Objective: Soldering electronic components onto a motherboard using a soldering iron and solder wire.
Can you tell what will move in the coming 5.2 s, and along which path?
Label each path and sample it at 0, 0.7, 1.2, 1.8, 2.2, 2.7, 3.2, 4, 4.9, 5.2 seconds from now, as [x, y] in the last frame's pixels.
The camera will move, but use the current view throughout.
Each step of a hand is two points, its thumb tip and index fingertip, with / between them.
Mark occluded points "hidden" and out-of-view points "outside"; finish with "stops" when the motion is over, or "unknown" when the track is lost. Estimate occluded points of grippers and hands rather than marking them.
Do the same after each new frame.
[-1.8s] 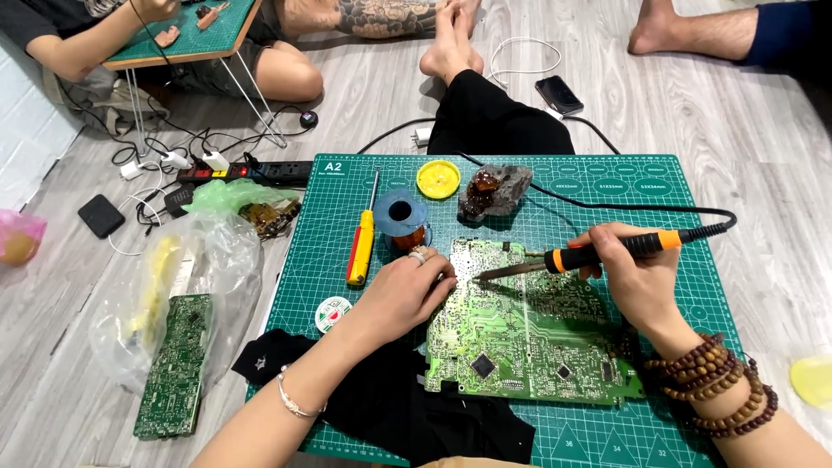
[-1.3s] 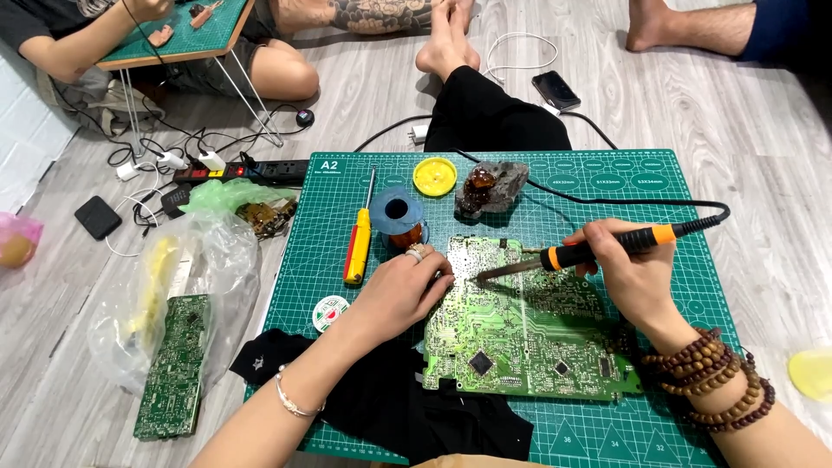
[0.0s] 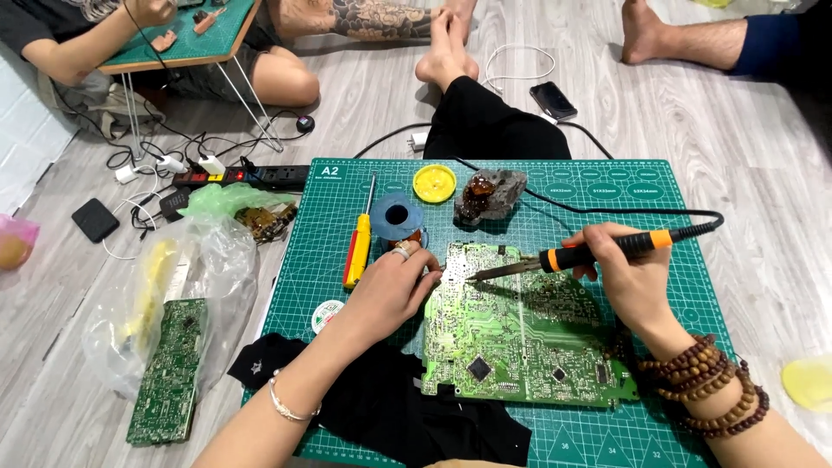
right hand: [591, 226]/[567, 244] [581, 235]/[561, 250] [577, 234]/[557, 250] [576, 236]/[554, 251] [576, 236]/[556, 250] [578, 235]/[557, 248] [576, 236]/[557, 249] [579, 233]/[558, 246] [577, 234]/[558, 247] [583, 230]/[563, 243]

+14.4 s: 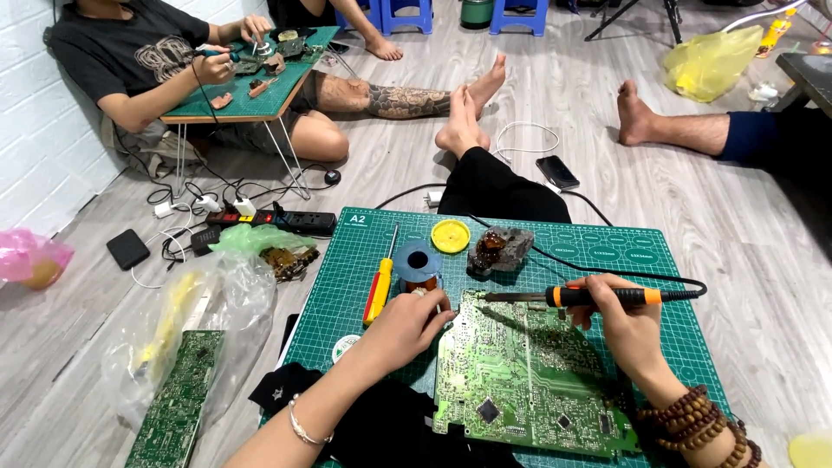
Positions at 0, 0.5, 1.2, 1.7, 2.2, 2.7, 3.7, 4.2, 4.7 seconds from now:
black and orange soldering iron: [580, 296] [580, 296] [578, 299] [578, 299] [580, 300] [577, 301] [609, 294] [604, 300] [601, 297]
right hand: [592, 277]/[568, 286] [590, 275]/[568, 285] [591, 277]/[567, 287] [591, 278]/[566, 287] [593, 276]/[569, 289] [588, 278]/[567, 290] [630, 266]/[603, 286] [624, 272]/[598, 289] [620, 267]/[596, 286]

